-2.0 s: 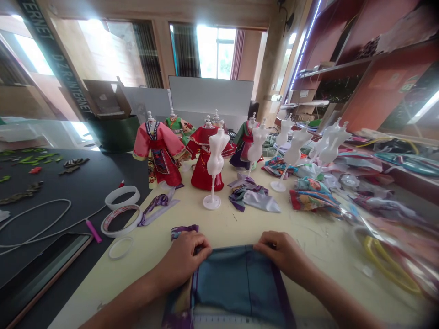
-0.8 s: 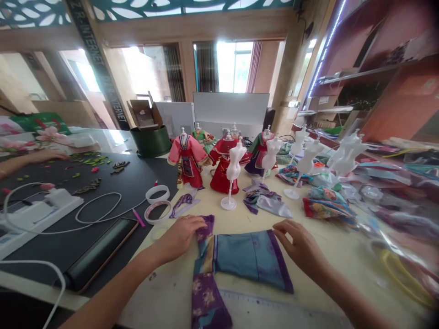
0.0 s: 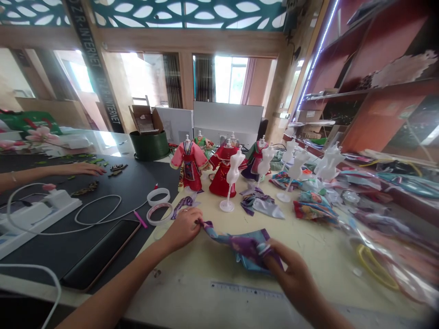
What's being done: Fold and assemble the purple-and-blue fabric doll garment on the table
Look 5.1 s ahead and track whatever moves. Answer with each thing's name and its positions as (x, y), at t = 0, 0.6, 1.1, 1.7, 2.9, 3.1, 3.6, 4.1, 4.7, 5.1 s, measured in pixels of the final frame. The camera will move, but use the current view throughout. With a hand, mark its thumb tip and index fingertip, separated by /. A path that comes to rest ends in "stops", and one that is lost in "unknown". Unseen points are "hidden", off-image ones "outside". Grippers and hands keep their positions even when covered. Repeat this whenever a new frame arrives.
purple-and-blue doll garment: (246, 247) (245, 231) (239, 241) (235, 250) stops
left hand: (202, 221)/(203, 224) (202, 180)/(200, 175) (205, 205)/(206, 202) (205, 207)/(203, 203) (216, 219)/(215, 220) (213, 215)/(215, 219) (213, 213)/(217, 214) stops
right hand: (263, 254)/(262, 261) (314, 199)/(304, 198) (291, 221)/(286, 216) (282, 225)/(280, 225) (253, 234)/(249, 230) (254, 233)/(248, 228) (250, 239)/(244, 232) (228, 293)/(230, 301) (240, 262)/(243, 267) (242, 260)/(240, 269)

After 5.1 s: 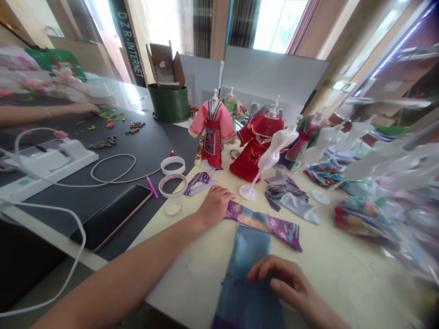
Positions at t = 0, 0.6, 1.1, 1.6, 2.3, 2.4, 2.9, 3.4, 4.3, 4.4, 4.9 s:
purple-and-blue doll garment: (251, 249) (251, 249) (253, 243) (252, 241) (255, 238) stops
left hand: (228, 198)/(236, 200) (232, 200)/(236, 196) (244, 230)/(251, 225) (220, 205)/(221, 197) (265, 152)/(258, 139) (279, 145)/(271, 135) (298, 153)/(293, 152) (282, 150)/(281, 149) (309, 137)/(286, 136) (307, 131)/(284, 136) (297, 139)/(279, 138)
right hand: (269, 280)/(261, 284) (270, 254)/(266, 257) (302, 229)/(296, 229) (298, 229)/(296, 218) (310, 225)/(305, 218) (312, 225)/(307, 218) (310, 224)/(305, 218) (313, 224)/(307, 219) (320, 224)/(312, 219) (320, 224)/(312, 219) (316, 225)/(307, 220)

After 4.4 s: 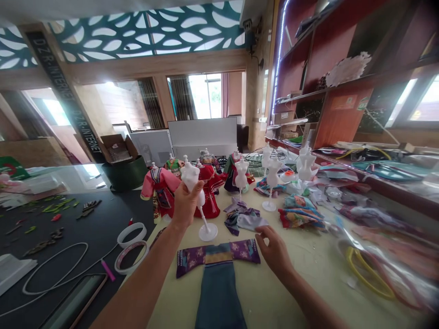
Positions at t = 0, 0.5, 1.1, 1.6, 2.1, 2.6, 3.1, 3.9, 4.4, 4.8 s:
white miniature dress form: (198, 196) (206, 192) (212, 197) (211, 198) stops
left hand: (204, 181)/(201, 184) (213, 181)/(206, 182) (216, 190)/(214, 188) (216, 194)/(215, 191) (219, 196)/(216, 190) (215, 198)/(213, 191) (217, 199)/(215, 193) (216, 199)/(214, 193) (187, 223)/(185, 224) (205, 247)/(207, 236)

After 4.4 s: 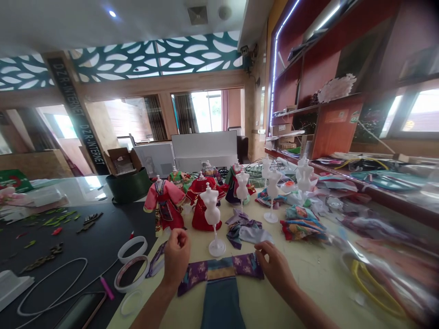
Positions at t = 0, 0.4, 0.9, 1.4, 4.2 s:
left hand: (188, 236)/(186, 236) (207, 261)/(208, 249) (258, 296)/(260, 259) (269, 313)/(266, 272) (256, 303)/(258, 288)
right hand: (258, 250)/(254, 250) (255, 253)/(250, 250) (246, 266)/(243, 241) (243, 266)/(244, 263) (398, 287)/(394, 272)

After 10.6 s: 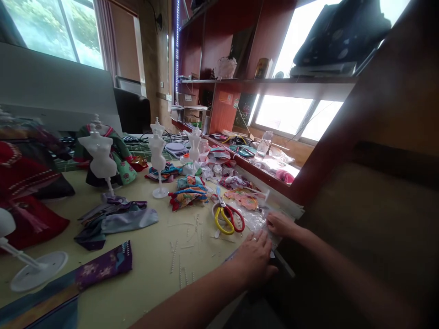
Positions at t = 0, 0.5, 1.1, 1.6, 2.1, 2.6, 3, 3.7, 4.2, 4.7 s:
small purple fabric scrap: hidden hidden hidden hidden (270, 217) (275, 214) (276, 213) (236, 245) (184, 280) outside
left hand: (280, 270)/(273, 241) (278, 260)/(267, 233) (280, 256)/(266, 231) (279, 256)/(266, 231) (279, 256)/(265, 231) (279, 256)/(266, 232) (270, 236)/(272, 234) (231, 232)/(239, 247) (169, 279)/(173, 289) (85, 328)/outside
right hand: (264, 225)/(262, 219) (270, 220)/(269, 222) (268, 218)/(267, 219) (269, 218)/(267, 220) (268, 215)/(266, 214) (272, 209)/(271, 208) (274, 204)/(275, 203) (242, 235)/(241, 229) (184, 255)/(178, 267) (130, 319)/(133, 309)

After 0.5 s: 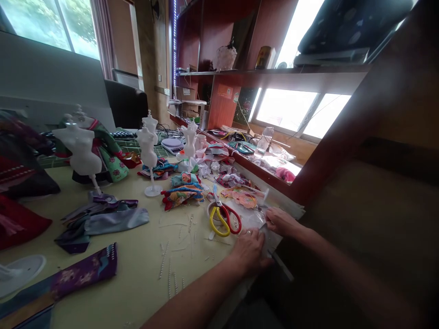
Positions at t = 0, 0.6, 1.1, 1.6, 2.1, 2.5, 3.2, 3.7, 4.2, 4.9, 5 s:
small purple fabric scrap: hidden hidden hidden (268, 218) (274, 215) (274, 214) (229, 252) (164, 298) outside outside outside
left hand: (275, 264)/(265, 235) (277, 261)/(264, 232) (276, 260)/(263, 233) (276, 260)/(263, 233) (277, 260)/(263, 234) (268, 240)/(270, 237) (223, 239)/(231, 255) (145, 298)/(151, 308) outside outside outside
right hand: (268, 221)/(267, 222) (266, 219)/(265, 220) (267, 219)/(265, 221) (267, 215)/(264, 215) (271, 210)/(269, 209) (273, 205)/(274, 204) (235, 241)/(234, 235) (166, 268)/(159, 281) outside outside/(114, 323) (124, 316)/(130, 305)

